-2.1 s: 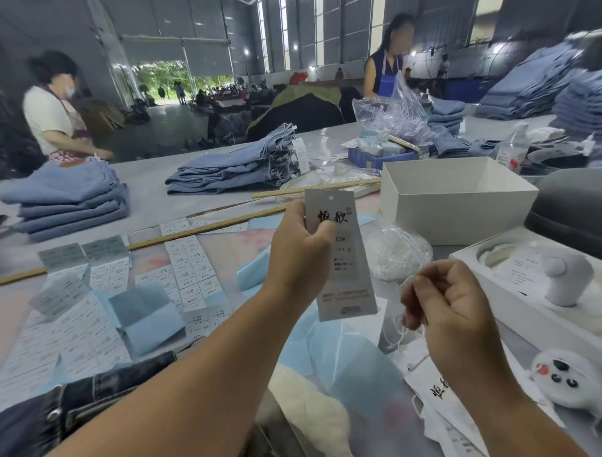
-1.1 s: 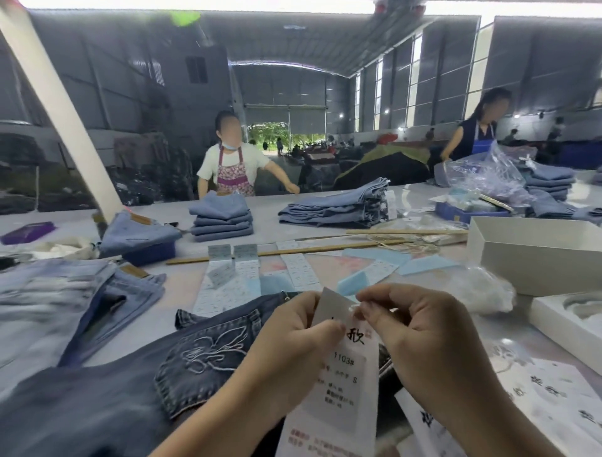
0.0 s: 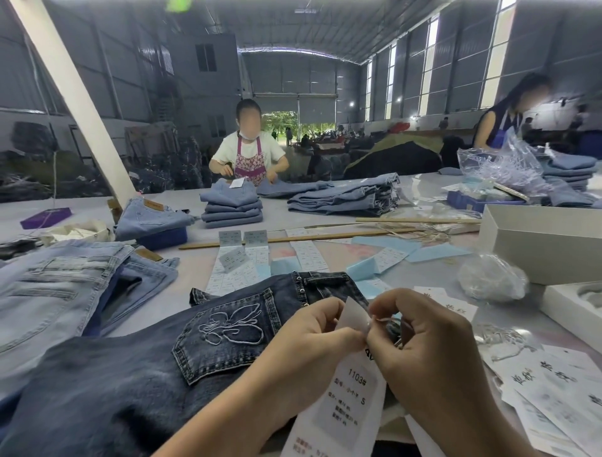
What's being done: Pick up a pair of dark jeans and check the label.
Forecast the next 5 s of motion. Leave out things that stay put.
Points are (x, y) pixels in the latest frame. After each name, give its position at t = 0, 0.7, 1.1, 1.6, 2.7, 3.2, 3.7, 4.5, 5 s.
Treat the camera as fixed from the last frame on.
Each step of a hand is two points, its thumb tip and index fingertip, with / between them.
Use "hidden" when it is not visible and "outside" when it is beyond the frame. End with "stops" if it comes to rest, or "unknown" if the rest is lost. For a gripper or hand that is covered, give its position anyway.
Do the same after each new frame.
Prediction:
white paper hang tag: (346, 391) (388, 397) (381, 379) (387, 379) (433, 410) (418, 392) (418, 391) (413, 398) (415, 396)
white tag string: (373, 319) (373, 318) (377, 316) (414, 316) (413, 330) (397, 329) (383, 329) (381, 318) (389, 311)
dark jeans with embroidered pocket: (174, 372) (174, 372) (174, 372) (174, 372) (207, 356) (198, 353) stops
left hand: (370, 342)/(374, 338) (371, 320)/(373, 321) (355, 299)/(364, 316) (401, 283)/(404, 295) (395, 315)/(394, 321) (374, 309)/(389, 314) (363, 297)/(369, 308) (378, 277)/(385, 286) (388, 279)/(384, 285)
right hand: (366, 327)/(366, 321) (369, 331)/(371, 335) (380, 322)/(382, 328) (417, 301)/(415, 306) (410, 349)/(426, 363) (386, 328)/(381, 347) (367, 310)/(377, 331) (439, 351)/(404, 333) (430, 318)/(391, 301)

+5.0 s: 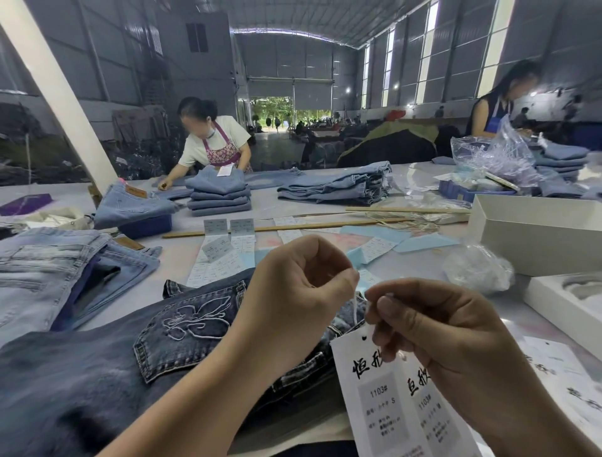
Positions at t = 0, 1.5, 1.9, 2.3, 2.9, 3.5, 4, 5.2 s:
white paper hang tag: (378, 403) (363, 386) (357, 386) (357, 385) (358, 391) (360, 397) (359, 397) (368, 405)
white tag string: (356, 309) (348, 298) (344, 303) (336, 302) (337, 309) (340, 327) (341, 328) (349, 349)
left hand: (359, 273)/(354, 280) (349, 277)/(368, 264) (352, 271)/(354, 274) (340, 262)/(344, 264) (338, 291)/(351, 269) (343, 308)/(352, 277) (343, 309)/(350, 272) (351, 344)/(354, 316)
right hand: (393, 320)/(359, 298) (348, 315)/(356, 292) (361, 297)/(350, 283) (357, 301)/(345, 283) (349, 306)/(342, 289) (346, 314)/(347, 312) (345, 315)/(349, 316) (343, 342)/(355, 331)

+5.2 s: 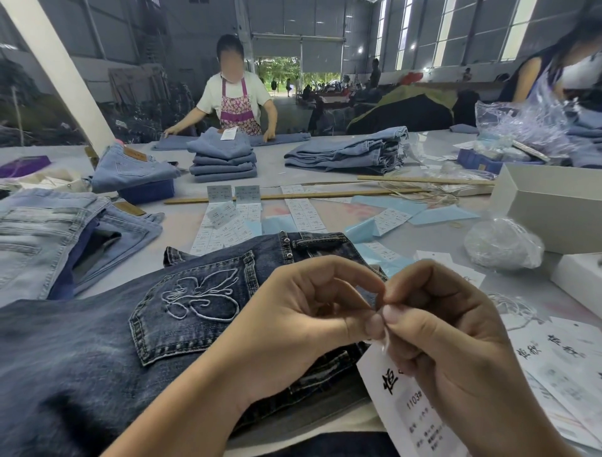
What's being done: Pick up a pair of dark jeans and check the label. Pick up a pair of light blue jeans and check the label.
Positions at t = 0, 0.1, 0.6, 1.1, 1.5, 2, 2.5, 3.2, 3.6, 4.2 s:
white paper hang tag: (412, 407) (412, 406) (402, 417) (406, 412) (386, 409) hidden hidden hidden hidden hidden
white tag string: (385, 336) (386, 337) (382, 342) (394, 308) hidden hidden hidden hidden hidden hidden
light blue jeans: (39, 243) (39, 243) (39, 243) (39, 243) (39, 243) (39, 243) (39, 243) outside outside outside
left hand: (385, 329)/(390, 297) (388, 328)/(392, 296) (395, 335)/(383, 299) (382, 310)/(385, 306) (330, 294)/(339, 299) (159, 308)/(137, 320) outside outside outside outside
right hand: (379, 329)/(396, 316) (385, 323)/(409, 305) (399, 334)/(422, 311) (405, 302)/(412, 295) (333, 302)/(325, 308) (125, 319)/(120, 317) outside/(20, 300) (7, 300)/(40, 277) (16, 288)/(35, 264) outside

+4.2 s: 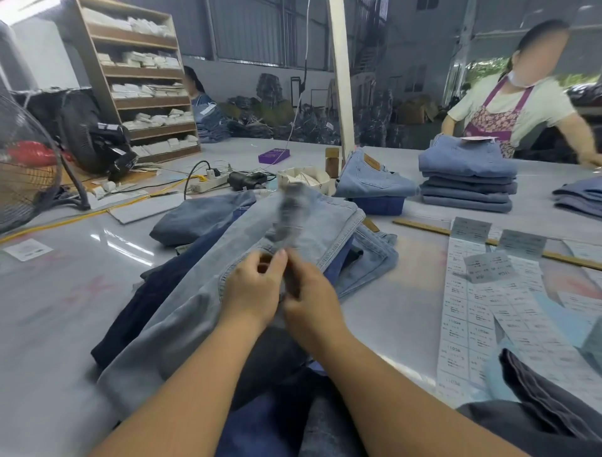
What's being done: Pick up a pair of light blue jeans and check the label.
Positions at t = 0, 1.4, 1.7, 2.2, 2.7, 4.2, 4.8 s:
light blue jeans: (254, 273) (261, 273) (279, 257) (289, 257) (293, 256) hidden hidden
left hand: (283, 251)/(278, 265) (258, 268)/(262, 267) (268, 254)/(246, 252) (258, 273)/(220, 231) (261, 273)/(222, 232) (295, 289)/(297, 247) unknown
right hand: (286, 296)/(272, 257) (269, 295)/(283, 279) (274, 288)/(280, 272) (282, 288)/(290, 273) (279, 270)/(299, 247) (237, 311)/(257, 205) unknown

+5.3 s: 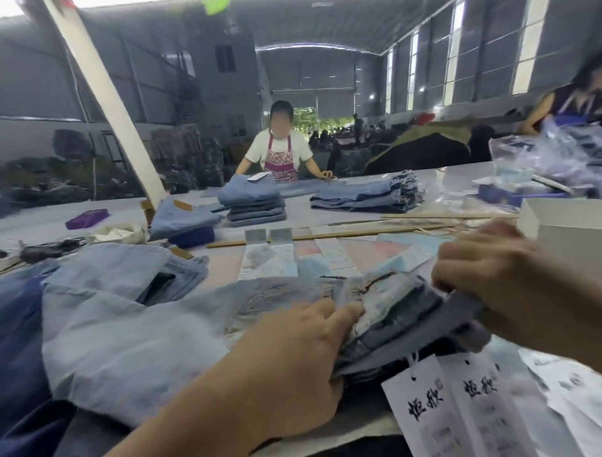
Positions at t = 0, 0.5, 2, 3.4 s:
light blue jeans: (235, 325) (249, 346) (251, 344) (89, 312)
left hand: (346, 359)/(377, 288) (244, 336)/(229, 335) (410, 314)/(388, 309) outside
right hand: (451, 318)/(438, 299) (246, 406)/(224, 293) (392, 353)/(405, 306) (83, 307)/(120, 251)

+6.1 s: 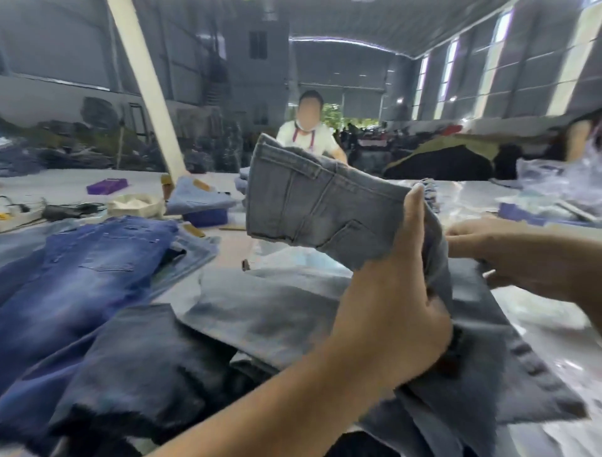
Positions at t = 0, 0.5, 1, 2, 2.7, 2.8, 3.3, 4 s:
light blue jeans: (329, 273) (362, 322) (361, 335) (325, 297) (290, 278) (277, 286) (277, 263) (265, 286)
left hand: (437, 285)/(439, 168) (502, 353)/(508, 276) (297, 413)/(320, 325) (269, 318)/(287, 298) (238, 253)/(253, 236) (257, 296)/(238, 268) (148, 210)/(171, 216) (177, 311)/(164, 317)

